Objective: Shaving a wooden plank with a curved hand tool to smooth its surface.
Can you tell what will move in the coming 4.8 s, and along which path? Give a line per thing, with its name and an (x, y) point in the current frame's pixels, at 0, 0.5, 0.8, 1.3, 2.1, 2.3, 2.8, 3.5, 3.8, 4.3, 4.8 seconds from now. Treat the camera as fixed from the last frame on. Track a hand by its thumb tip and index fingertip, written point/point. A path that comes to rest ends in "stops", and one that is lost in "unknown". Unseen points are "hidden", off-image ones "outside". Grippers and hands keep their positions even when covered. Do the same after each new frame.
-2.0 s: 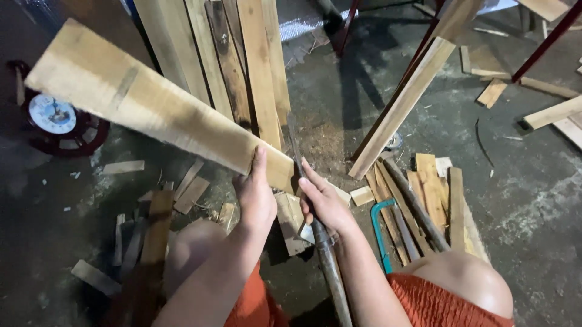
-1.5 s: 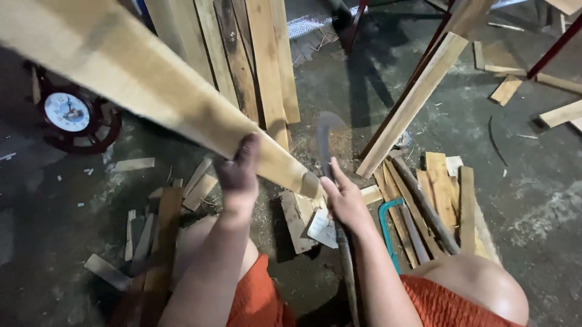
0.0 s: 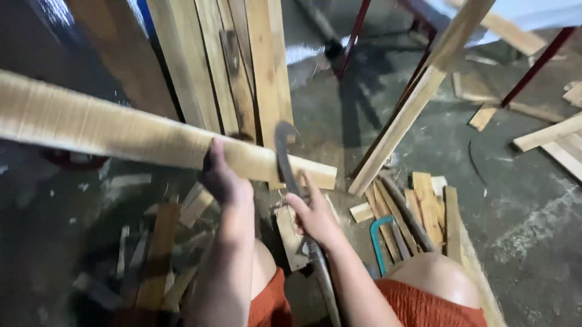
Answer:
long pale wooden plank: (173, 145) (178, 141) (181, 140) (185, 149) (162, 146) (163, 139) (183, 138) (183, 140) (186, 137) (184, 135) (185, 141)
long-handled curved billhook knife: (309, 236) (319, 230) (308, 235) (326, 229) (343, 232) (313, 239) (304, 236) (312, 236) (306, 236) (308, 237) (318, 234)
left hand: (214, 130)/(212, 137) (204, 128)/(207, 132) (199, 124)/(201, 130) (184, 127)/(185, 135) (173, 129)/(170, 135) (222, 132)/(213, 125) (245, 142)/(234, 136) (237, 139)/(227, 132) (240, 138)/(230, 130) (236, 140)/(227, 130) (225, 137)/(214, 128)
right hand: (291, 192)/(305, 169) (300, 191)/(314, 175) (288, 195)/(305, 176) (308, 190)/(324, 181) (333, 189)/(345, 183) (298, 197)/(307, 179) (286, 198)/(298, 179) (296, 194)/(306, 180) (289, 195)/(298, 178) (291, 195)/(300, 179) (302, 191)/(311, 181)

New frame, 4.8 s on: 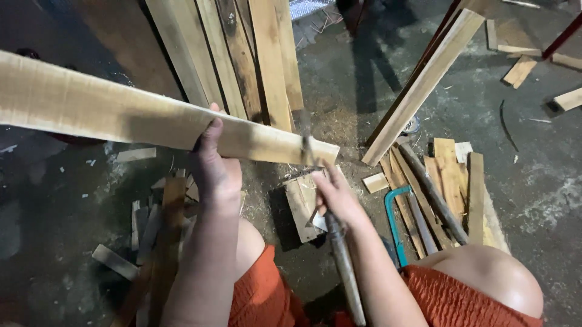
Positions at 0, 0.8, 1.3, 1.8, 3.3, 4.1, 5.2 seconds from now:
long pale wooden plank: (177, 124) (177, 118) (188, 114) (187, 118) (229, 95) (206, 100) (193, 117)
long-handled curved billhook knife: (332, 220) (323, 228) (311, 225) (314, 224) (334, 212) (324, 226) (312, 232)
left hand: (222, 119)/(210, 108) (235, 119)/(220, 111) (253, 126)/(234, 123) (267, 134)/(246, 132) (306, 145)/(280, 137) (274, 130)/(256, 129) (264, 153)/(252, 147)
right hand: (314, 174)/(325, 162) (307, 182)/(313, 167) (293, 190)/(299, 166) (295, 187)/(310, 160) (324, 173)/(317, 150) (306, 187)/(314, 156) (296, 201)/(308, 157)

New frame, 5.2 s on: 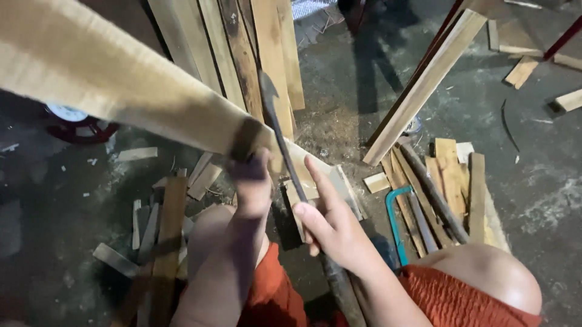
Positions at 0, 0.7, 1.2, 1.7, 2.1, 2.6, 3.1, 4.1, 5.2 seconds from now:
long pale wooden plank: (195, 114) (200, 114) (207, 103) (211, 115) (215, 123) (217, 120) (193, 123) (202, 123) (195, 124)
long-handled curved billhook knife: (315, 232) (324, 232) (320, 224) (326, 225) (328, 224) (337, 220) (320, 231) (331, 216) (314, 209)
left hand: (266, 151)/(254, 145) (273, 152)/(259, 142) (276, 156)/(274, 147) (280, 170)/(265, 147) (266, 163)/(258, 151) (281, 171)/(280, 166) (263, 159)/(247, 147) (226, 110)/(218, 101) (222, 116)/(204, 115)
right hand: (299, 200)/(311, 156) (305, 195)/(319, 161) (304, 196)/(320, 154) (309, 184)/(318, 154) (309, 183)/(315, 151) (317, 176)/(319, 149) (303, 192)/(309, 164) (321, 182)/(320, 189) (302, 174)/(300, 185)

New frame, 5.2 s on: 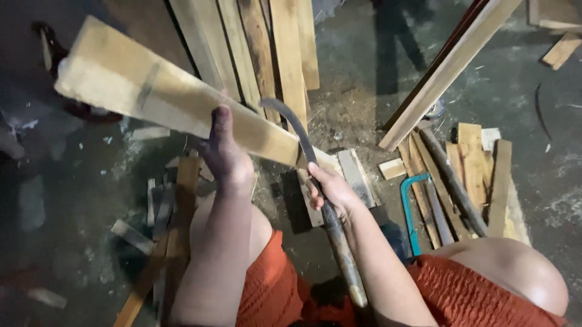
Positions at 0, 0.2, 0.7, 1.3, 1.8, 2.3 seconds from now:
long pale wooden plank: (200, 111) (201, 109) (209, 117) (206, 112) (210, 113) (215, 110)
left hand: (227, 102)/(210, 101) (224, 104)/(217, 96) (228, 104)/(226, 103) (235, 103)/(212, 104) (235, 104)/(220, 98) (249, 103)/(235, 94)

